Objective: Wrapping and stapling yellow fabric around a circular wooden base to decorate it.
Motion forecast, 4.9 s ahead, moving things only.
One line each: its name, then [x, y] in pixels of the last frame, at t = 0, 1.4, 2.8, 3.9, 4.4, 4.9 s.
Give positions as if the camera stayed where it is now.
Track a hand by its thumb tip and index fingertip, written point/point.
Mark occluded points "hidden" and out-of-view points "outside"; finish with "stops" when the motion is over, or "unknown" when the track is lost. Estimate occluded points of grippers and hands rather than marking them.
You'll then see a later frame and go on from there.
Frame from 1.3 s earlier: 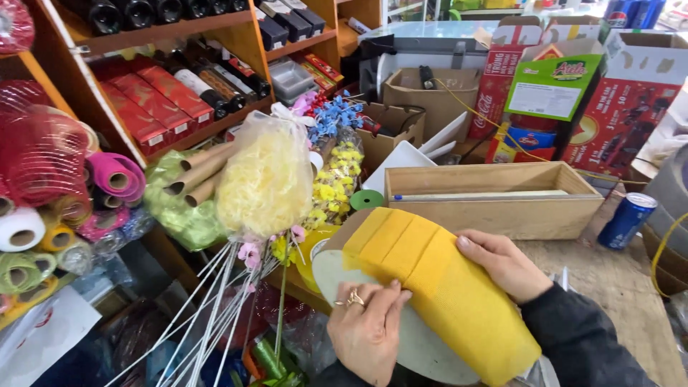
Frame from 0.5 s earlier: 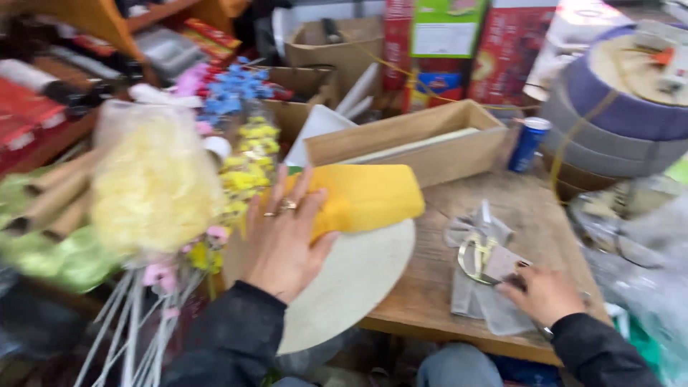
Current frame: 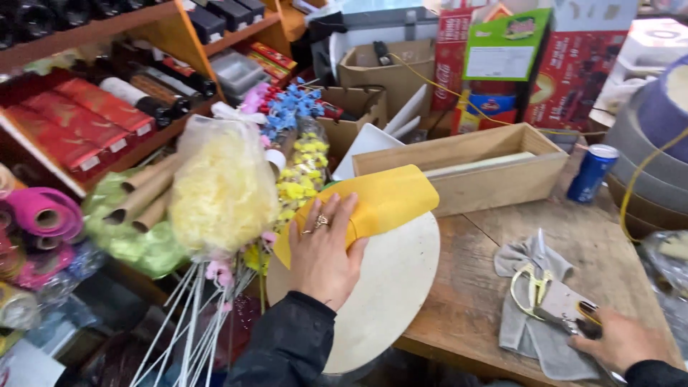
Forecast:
round wooden base: [357, 269] [363, 273] [417, 294] [398, 294] [398, 284] [398, 284]
pleated yellow fabric strip: [360, 210] [377, 216] [459, 278] [396, 276] [391, 256] [384, 234]
metal staple gun: [575, 317] [422, 278] hidden [602, 323] stops
left hand: [361, 242]/[353, 199] [379, 278]/[385, 211] [413, 302]/[458, 275] [365, 312]/[347, 270] [363, 282]/[358, 262] [352, 244]/[355, 240]
right hand: [566, 335]/[595, 326] [416, 304]/[425, 303] [524, 249]/[489, 247] [454, 297]/[457, 270] [443, 267]/[441, 251] [434, 230]/[430, 227]

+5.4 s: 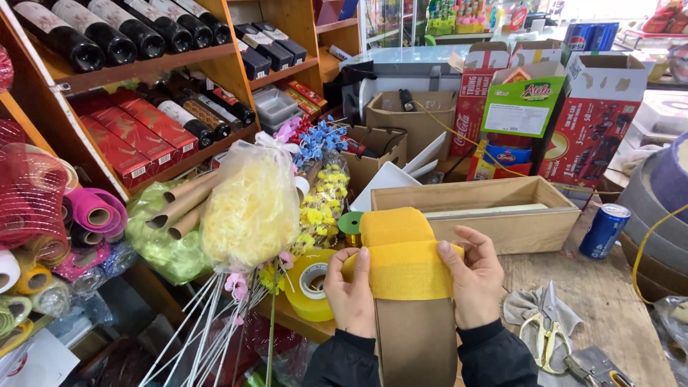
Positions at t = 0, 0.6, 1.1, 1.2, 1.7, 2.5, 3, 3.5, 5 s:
round wooden base: [411, 312] [411, 311] [404, 310] [405, 312] [406, 309] [397, 307] [410, 294] [419, 299] [435, 296]
pleated yellow fabric strip: [402, 258] [403, 256] [402, 258] [403, 259] [404, 265] [398, 292] [393, 280] [397, 269] [409, 260]
metal staple gun: [597, 371] [597, 371] [597, 371] [597, 371] [597, 371] [597, 371] [597, 371] [597, 371] [433, 339]
left hand: [363, 251]/[361, 257] [360, 256]/[354, 256] [347, 249]/[348, 253] [349, 251]/[349, 255] [353, 264]/[352, 270] [350, 290]/[351, 285] [414, 321]/[345, 274] [404, 311]/[363, 263] [411, 292]/[372, 239]
right hand: [442, 245]/[457, 232] [465, 248]/[460, 249] [458, 254]/[459, 257] [459, 259]/[460, 262] [449, 273]/[451, 275] [442, 323]/[439, 321] [417, 324]/[419, 323] [466, 334]/[466, 329] [442, 371]/[437, 332]

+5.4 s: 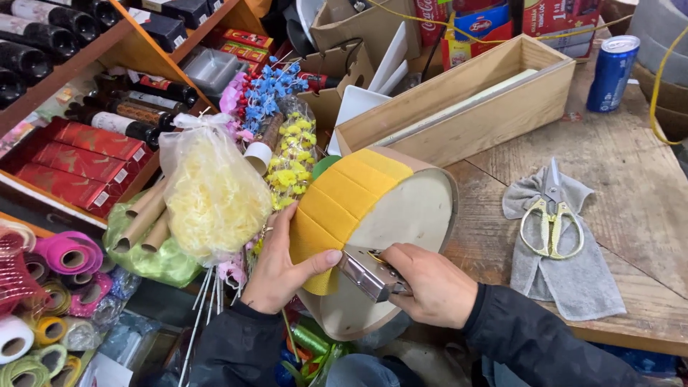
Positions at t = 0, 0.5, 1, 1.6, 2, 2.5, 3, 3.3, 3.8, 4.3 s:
round wooden base: [376, 236] [367, 240] [353, 265] [374, 263] [384, 259] [377, 255] [381, 259] [379, 259] [372, 259] [378, 266]
pleated yellow fabric strip: [339, 212] [333, 211] [342, 204] [345, 204] [364, 211] [347, 203] [354, 213] [353, 213] [346, 219] [349, 219]
metal staple gun: [376, 274] [372, 271] [468, 288] [548, 260] [573, 272] [450, 285] [436, 298] [437, 300] [417, 286] [473, 297]
left hand: [335, 253]/[300, 201] [334, 250]/[297, 199] [339, 212]/[317, 203] [299, 240]/[324, 205] [369, 237]/[359, 226] [380, 229]/[379, 199] [381, 246]/[391, 218] [382, 248]/[391, 218] [384, 298]/[384, 224] [367, 277]/[376, 231]
right hand: [391, 292]/[387, 272] [385, 285]/[383, 267] [451, 306]/[464, 271] [529, 274]/[581, 320] [559, 284]/[588, 316] [445, 305]/[463, 285] [432, 311]/[437, 277] [431, 305]/[444, 294] [408, 303]/[412, 289] [459, 318]/[471, 263]

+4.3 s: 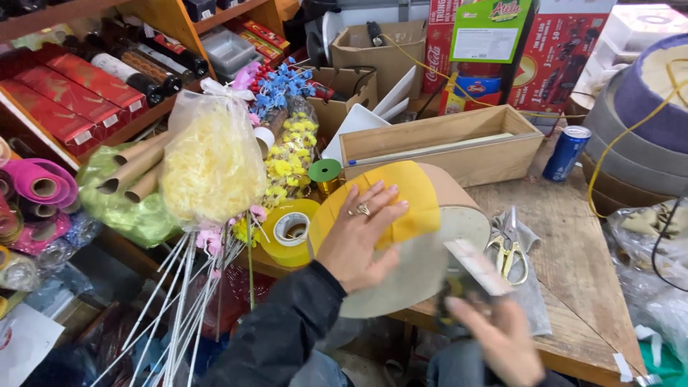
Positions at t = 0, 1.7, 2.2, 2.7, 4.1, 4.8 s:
round wooden base: [403, 242] hidden hidden hidden [305, 190] [305, 190]
pleated yellow fabric strip: [387, 199] hidden hidden hidden [338, 159] [338, 159]
metal staple gun: [471, 282] hidden hidden hidden [580, 316] [580, 316]
long yellow fabric strip: hidden outside outside outside [372, 256] [372, 256]
left hand: [392, 249]/[407, 213] outside outside outside [344, 230]/[319, 218] [345, 236]/[330, 225]

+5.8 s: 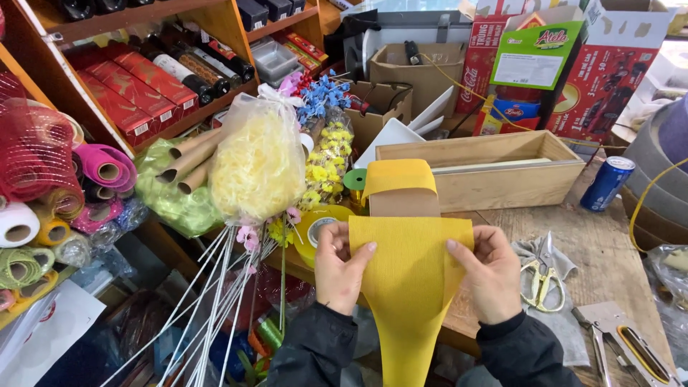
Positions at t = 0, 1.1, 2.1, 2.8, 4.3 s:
round wooden base: [402, 202] [402, 202] [402, 202] [402, 202] [395, 280]
pleated yellow fabric strip: [400, 175] [400, 175] [400, 175] [400, 175] [392, 246]
long yellow fabric strip: [410, 285] [410, 272] [404, 235] [417, 337] [418, 355]
left hand: [371, 244]/[352, 230] [375, 235]/[368, 209] [369, 154]/[366, 153] [373, 285]/[368, 286] [370, 307]/[361, 308]
right hand: [450, 244]/[463, 238] [453, 234]/[458, 206] [427, 147]/[431, 150] [465, 285]/[471, 287] [461, 288]/[463, 290]

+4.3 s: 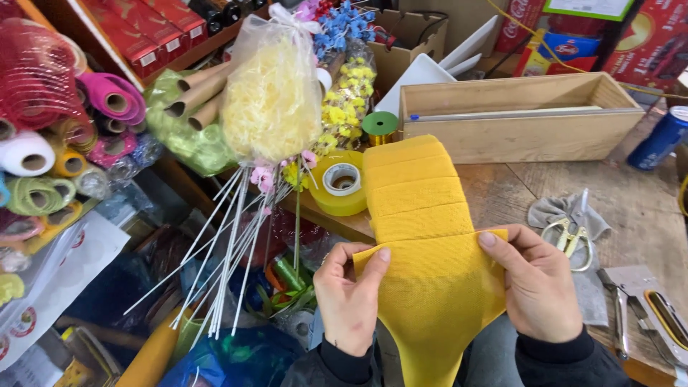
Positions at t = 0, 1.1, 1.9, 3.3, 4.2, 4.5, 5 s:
round wooden base: [419, 220] [435, 223] [432, 212] [445, 222] [430, 228] [430, 222] [460, 170]
pleated yellow fabric strip: [415, 188] [412, 189] [431, 174] [428, 185] [409, 186] [414, 180] [439, 152]
metal staple gun: [650, 312] [650, 312] [650, 312] [650, 312] [650, 312] [676, 299] [625, 284]
long yellow fabric strip: [432, 301] [404, 291] [417, 287] [431, 314] [419, 315] [416, 290] hidden
left hand: [384, 251]/[375, 251] [336, 238]/[335, 233] [364, 218]/[348, 214] [430, 255]/[364, 205] [424, 251]/[355, 199] [425, 240]/[366, 183] [454, 194]/[410, 128]
right hand: [486, 238]/[487, 240] [454, 257]/[453, 255] [454, 241]/[451, 235] [443, 253]/[439, 251] [455, 258]/[459, 242] [624, 303]/[668, 307] outside

